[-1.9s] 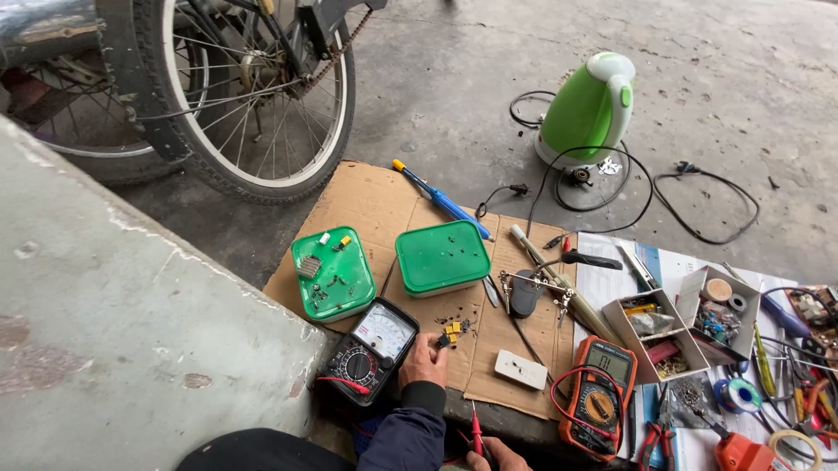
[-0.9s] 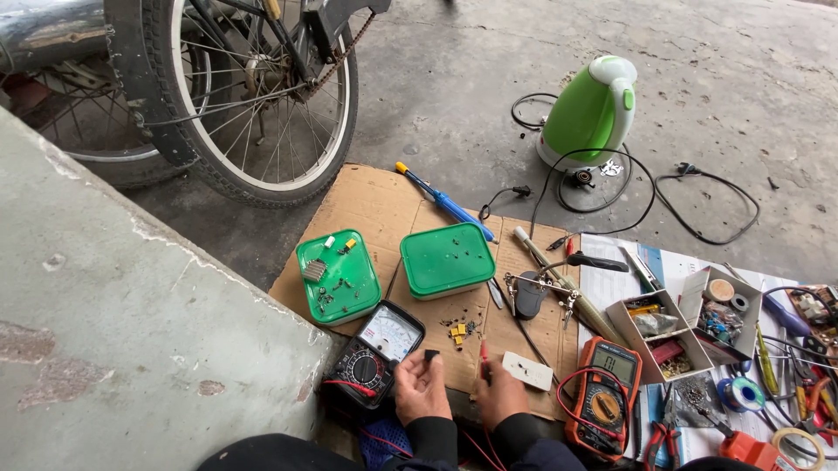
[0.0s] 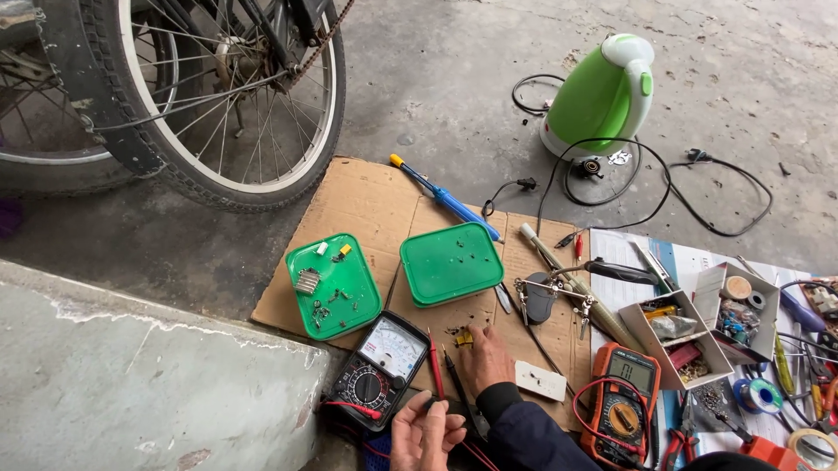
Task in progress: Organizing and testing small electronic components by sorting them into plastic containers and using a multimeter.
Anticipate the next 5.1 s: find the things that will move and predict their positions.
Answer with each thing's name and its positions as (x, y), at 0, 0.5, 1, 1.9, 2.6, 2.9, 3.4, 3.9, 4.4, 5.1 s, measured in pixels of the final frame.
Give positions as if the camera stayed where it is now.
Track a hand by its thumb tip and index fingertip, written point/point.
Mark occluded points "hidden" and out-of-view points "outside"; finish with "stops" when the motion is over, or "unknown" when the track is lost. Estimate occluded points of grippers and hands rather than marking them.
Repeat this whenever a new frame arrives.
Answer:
small black block component: (431, 403) (438, 402) (439, 400) (445, 399) (445, 403) (450, 398) (446, 393) (481, 400) (486, 400) (498, 410)
bunch of yellow capacitors: (462, 338) (465, 336) (488, 348) (472, 333) (468, 335) (466, 335) (502, 394) (512, 436) stops
left hand: (439, 411)/(428, 399) (444, 409)/(433, 398) (444, 407)/(433, 396) (450, 413)/(439, 392) (432, 408)/(436, 390) (434, 405)/(445, 386) (428, 396)/(439, 375) (483, 421)/(474, 386) (491, 423)/(469, 382) (504, 433)/(490, 386)
right hand: (466, 352)/(470, 328) (471, 340)/(475, 329) (504, 324)/(490, 335) (473, 348)/(479, 345) (462, 338)/(470, 333) (463, 337)/(468, 335) (511, 397)/(498, 380) (512, 406)/(490, 402) (520, 405)/(499, 402) (516, 413)/(502, 403)

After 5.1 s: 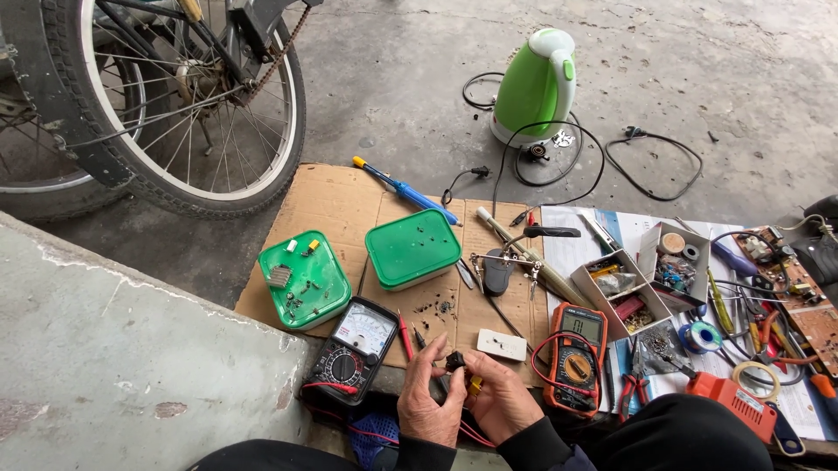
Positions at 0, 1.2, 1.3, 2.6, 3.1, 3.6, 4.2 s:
bunch of yellow capacitors: (475, 383) (472, 380) (470, 381) (747, 331) (708, 301) (678, 278) (678, 278)
right hand: (471, 361)/(460, 355) (489, 344)/(464, 355) (487, 344)/(462, 355) (756, 303)/(751, 305) (684, 244)/(675, 257) (700, 240)/(700, 237) (448, 335)/(453, 321)

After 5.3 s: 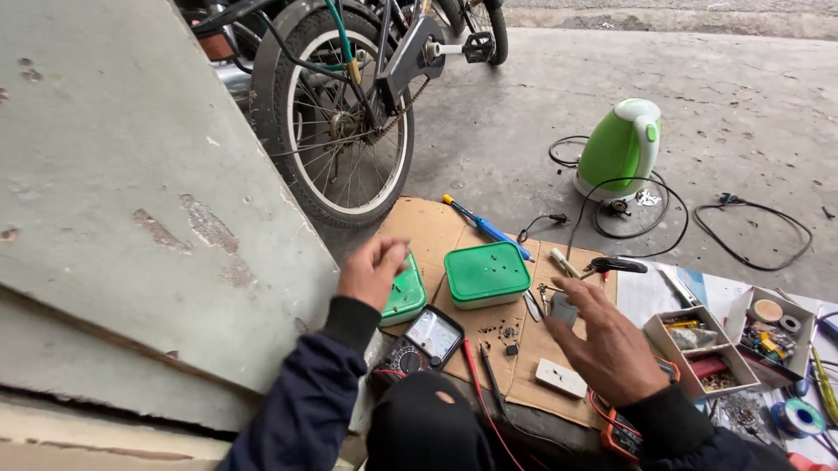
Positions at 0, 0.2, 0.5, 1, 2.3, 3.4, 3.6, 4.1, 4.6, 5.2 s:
tiny dark electronic component: hidden hidden hidden hidden (398, 283) hidden hidden hidden (507, 354) (525, 364)
left hand: (402, 253)/(402, 259) (405, 322)/(406, 316) (402, 317)/(391, 307) (392, 302)/(387, 307) (409, 352)/(412, 356) (406, 358)/(408, 356) (417, 346)/(419, 343) (474, 335)/(478, 334) (495, 352)/(500, 353) (509, 367)/(518, 364)
right hand: (551, 327)/(559, 281) (548, 305)/(553, 281) (530, 297)/(531, 280) (518, 335)/(515, 318) (397, 284)/(398, 279) (437, 294)/(439, 292) (511, 328)/(512, 332) (531, 327)/(529, 330) (512, 356)/(505, 354) (529, 364)/(522, 367)

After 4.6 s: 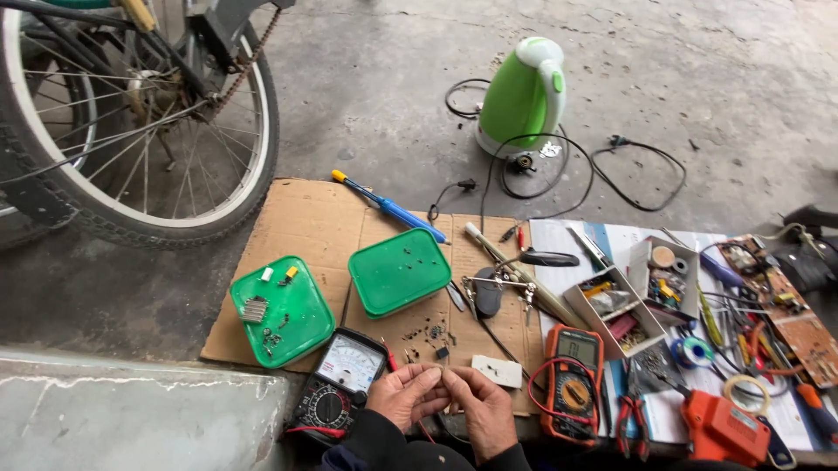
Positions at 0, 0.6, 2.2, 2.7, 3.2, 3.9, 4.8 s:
square green-lidded container: (281, 311) (281, 311) (281, 311) (286, 299) (290, 285) (296, 272) (296, 272)
tiny dark electronic component: (443, 370) (464, 380) (441, 331) (441, 331) (441, 331) hidden hidden
left hand: (429, 375)/(435, 372) (448, 391)/(456, 378) (326, 357)/(265, 348) (311, 352)/(254, 343) (324, 345)/(273, 334) (368, 358)/(360, 333) (450, 349)/(454, 333)
right hand: (450, 380)/(441, 376) (472, 392)/(465, 396) unknown

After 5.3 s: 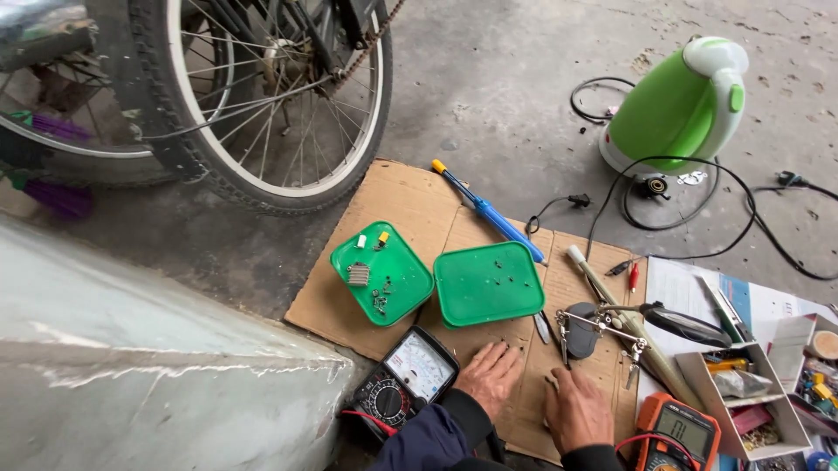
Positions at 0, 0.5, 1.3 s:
left hand: (510, 381)/(521, 357) (389, 326)/(362, 311) (386, 315)/(372, 315)
right hand: (548, 388)/(557, 374) (769, 453)/(760, 442) (666, 422)/(669, 412)

